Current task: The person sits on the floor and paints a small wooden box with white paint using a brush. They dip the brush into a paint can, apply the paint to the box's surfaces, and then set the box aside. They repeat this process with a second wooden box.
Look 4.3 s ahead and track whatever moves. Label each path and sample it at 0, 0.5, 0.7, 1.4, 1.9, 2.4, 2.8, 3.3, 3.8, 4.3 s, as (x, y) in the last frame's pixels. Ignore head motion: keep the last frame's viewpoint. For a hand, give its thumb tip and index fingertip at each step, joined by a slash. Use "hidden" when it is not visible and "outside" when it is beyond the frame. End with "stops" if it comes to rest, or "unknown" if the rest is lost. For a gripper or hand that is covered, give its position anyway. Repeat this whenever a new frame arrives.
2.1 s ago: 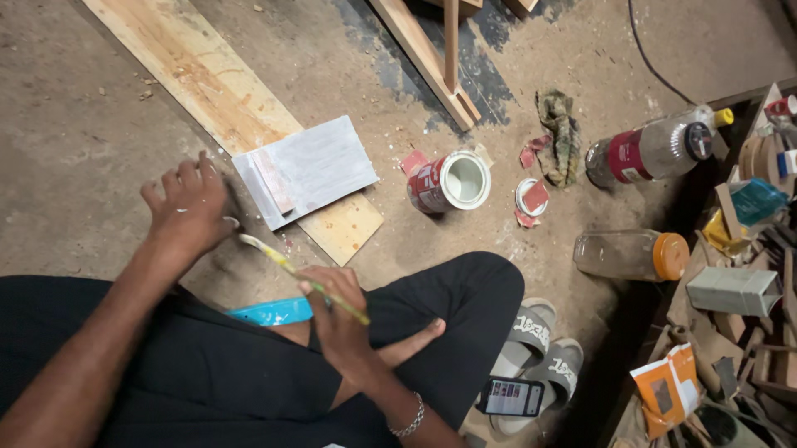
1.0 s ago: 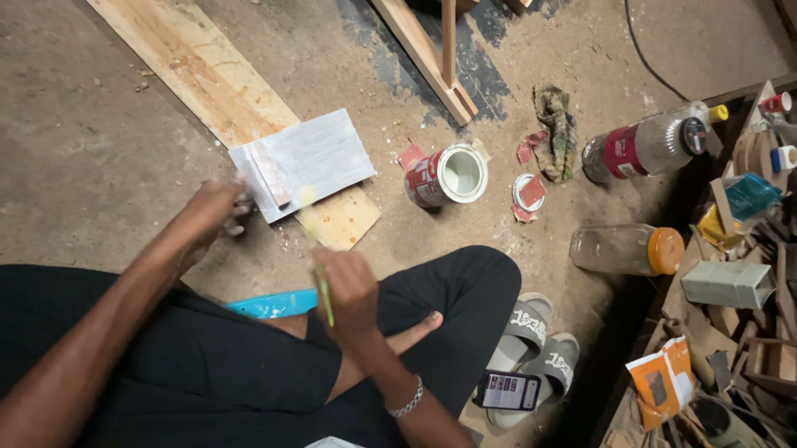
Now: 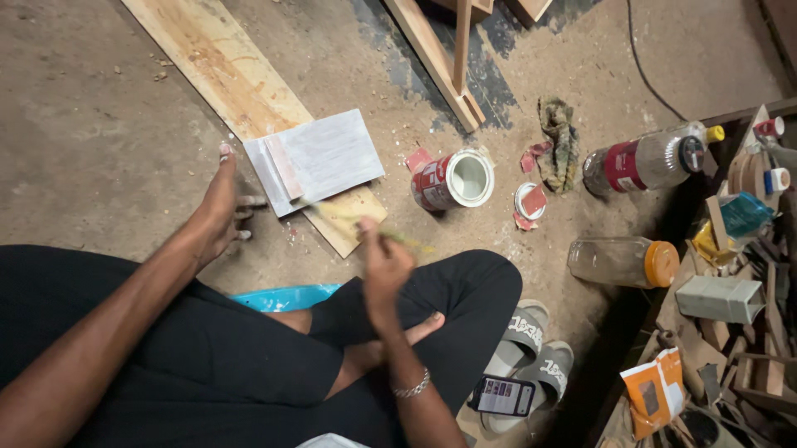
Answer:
yellow-green paintbrush: (365, 228) (351, 238) (405, 202) (211, 161) (224, 197) (235, 225) (223, 133) (293, 270) (465, 212) (492, 223)
left hand: (225, 152)/(233, 167) (224, 152)/(234, 165) (223, 152)/(242, 167) (168, 124)/(206, 148) (151, 119)/(179, 159) (141, 102)/(167, 141) (144, 110)/(174, 141) (197, 115)/(184, 114) (292, 217)/(221, 139) (313, 227)/(237, 129)
right hand: (367, 224)/(366, 222) (354, 236)/(356, 224) (404, 206)/(407, 194) (237, 176)/(195, 148) (241, 205)/(225, 191) (260, 243)/(227, 225) (231, 154)/(208, 135) (310, 279)/(280, 258) (463, 213)/(465, 200) (488, 225)/(490, 211)

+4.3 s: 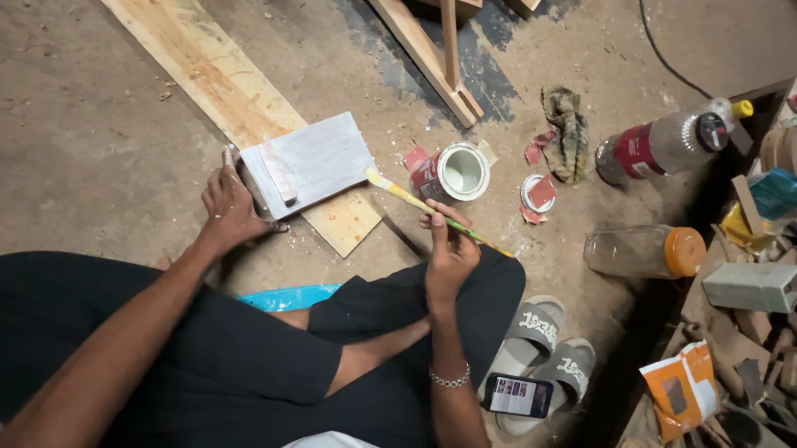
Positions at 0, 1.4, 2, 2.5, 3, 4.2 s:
small white-painted wooden box: (306, 167) (269, 157) (304, 158) (289, 155) stops
yellow-green paintbrush: (441, 215) (465, 209) (464, 205) (536, 217) (485, 166) (519, 195)
left hand: (293, 228)/(222, 146) (294, 116)/(164, 84) (313, 91)/(230, 94) (221, 144)/(172, 105) (160, 146)/(183, 124) (159, 139)/(166, 129)
right hand: (437, 217)/(440, 205) (464, 213)/(466, 201) (464, 208)/(463, 197) (532, 210)/(538, 205) (467, 157)/(477, 155) (544, 192)/(529, 203)

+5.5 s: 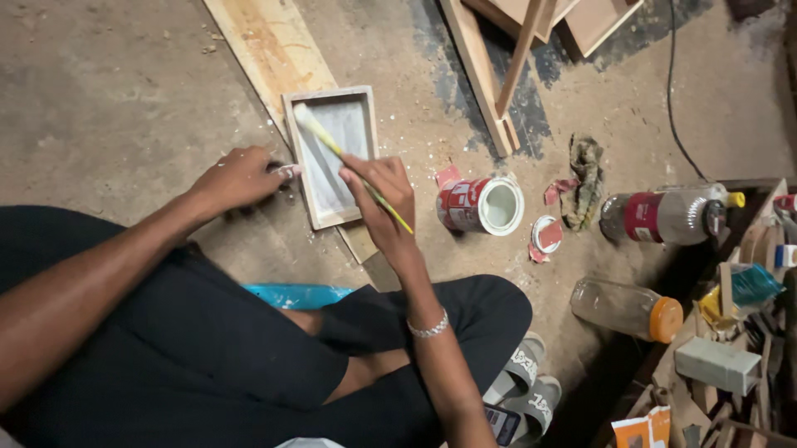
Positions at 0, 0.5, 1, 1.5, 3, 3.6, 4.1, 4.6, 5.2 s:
yellow-green paintbrush: (354, 169) (372, 173) (373, 175) (366, 168) (349, 190) (388, 189) (401, 183) (372, 189) (375, 208)
right hand: (342, 175)/(343, 158) (359, 181)/(360, 162) (362, 181)/(364, 158) (369, 171)/(362, 157) (349, 198)/(352, 178) (378, 187)/(386, 168) (397, 184)/(396, 170) (361, 188)/(360, 172) (363, 201)/(369, 206)

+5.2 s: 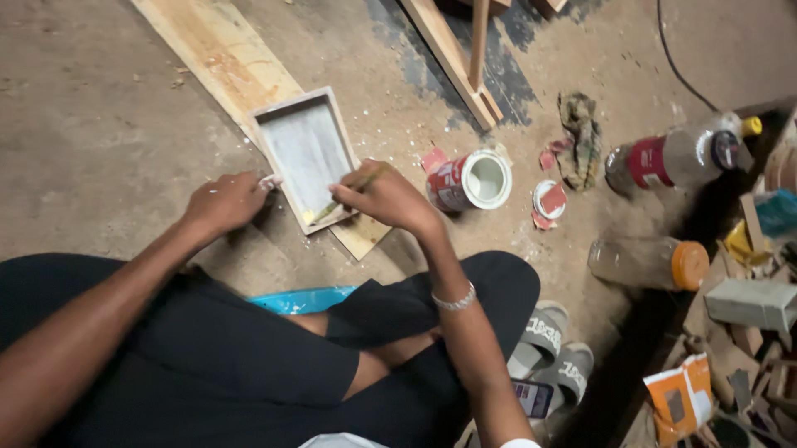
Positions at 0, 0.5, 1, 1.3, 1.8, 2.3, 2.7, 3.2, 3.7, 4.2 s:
yellow-green paintbrush: (345, 195) (359, 183) (361, 174) (363, 183) (357, 164) (352, 153) (345, 152) (337, 151) (331, 155) (344, 166)
left hand: (264, 188)/(253, 193) (268, 184)/(259, 194) (262, 175)/(252, 179) (236, 166)/(241, 161) (244, 146)/(238, 112) (218, 134)/(232, 109) (215, 128)/(214, 90) (234, 133)/(209, 93) (215, 129)/(218, 109) (222, 135)/(210, 88)
right hand: (331, 191)/(340, 195) (342, 187)/(347, 181) (344, 173)/(349, 162) (344, 177)/(346, 169) (346, 176)/(342, 158) (348, 156)/(346, 139) (337, 154)/(332, 138) (342, 147)/(326, 138) (336, 146)/(320, 142) (343, 152)/(335, 157)

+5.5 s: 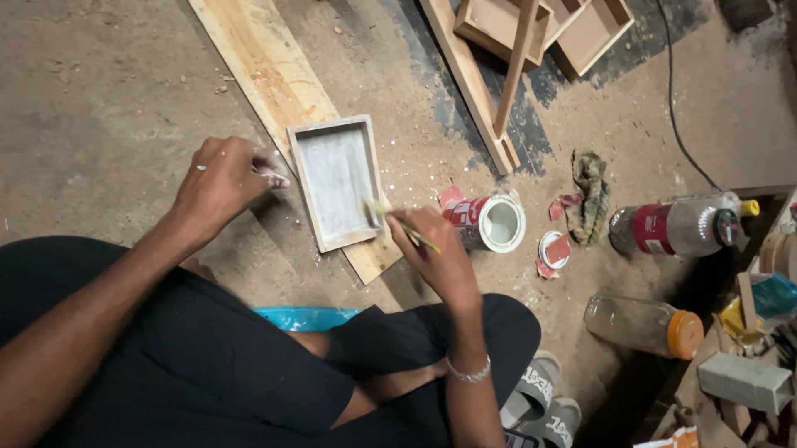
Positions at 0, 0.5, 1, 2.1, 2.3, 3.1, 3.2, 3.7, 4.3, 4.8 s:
yellow-green paintbrush: (405, 228) (395, 245) (377, 217) (365, 209) (372, 241) (366, 202) (363, 197) (356, 210) (378, 238) (365, 232)
left hand: (267, 176)/(264, 166) (268, 181)/(263, 158) (309, 187)/(295, 199) (311, 190)/(311, 193) (309, 189)/(311, 193) (311, 186)/(311, 194) stops
right hand: (390, 226)/(392, 214) (388, 246)/(393, 242) (373, 229)/(373, 213) (363, 223)/(359, 205) (369, 243)/(363, 232) (364, 208)/(361, 190) (362, 206)/(359, 188) (350, 218)/(354, 197) (372, 241)/(374, 231) (359, 245)/(363, 227)

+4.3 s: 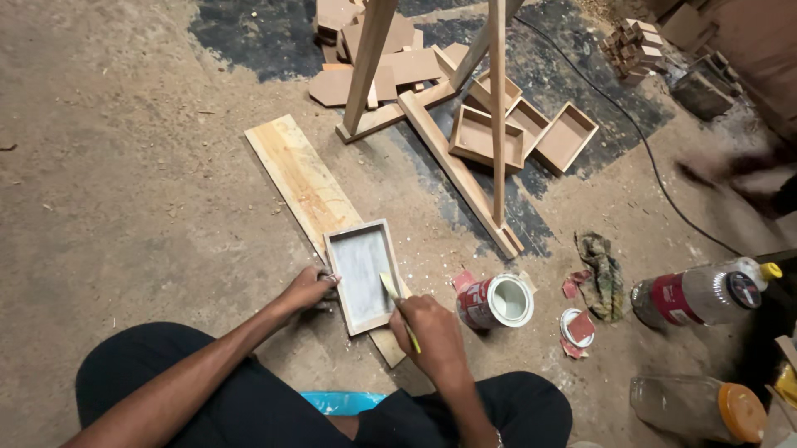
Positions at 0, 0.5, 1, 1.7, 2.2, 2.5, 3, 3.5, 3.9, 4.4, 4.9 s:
small white-painted wooden box: (365, 276) (360, 274) (359, 275) (361, 276) (362, 276) (362, 276) (363, 276) (362, 275) (361, 275) (364, 274) (318, 208)
yellow-green paintbrush: (400, 311) (390, 309) (381, 276) (401, 315) (421, 315) (390, 284) (411, 305) (386, 326) (371, 291) (430, 353) (483, 332)
left hand: (345, 274)/(343, 283) (344, 274)/(342, 282) (343, 274)/(342, 282) (344, 274)/(341, 282) (343, 273)/(342, 282) (344, 273)/(343, 283) (344, 275)/(340, 286) (345, 275)/(343, 288) (343, 275)/(338, 285) (348, 281)/(344, 280) (298, 226)/(291, 237)
right hand: (394, 314)/(396, 305) (385, 320)/(387, 305) (381, 283)/(377, 267) (392, 316)/(394, 316) (415, 309)/(412, 304) (386, 292)/(387, 273) (405, 304)/(405, 294) (389, 345)/(384, 329) (378, 310)/(372, 281) (423, 350)/(419, 337) (486, 335)/(485, 322)

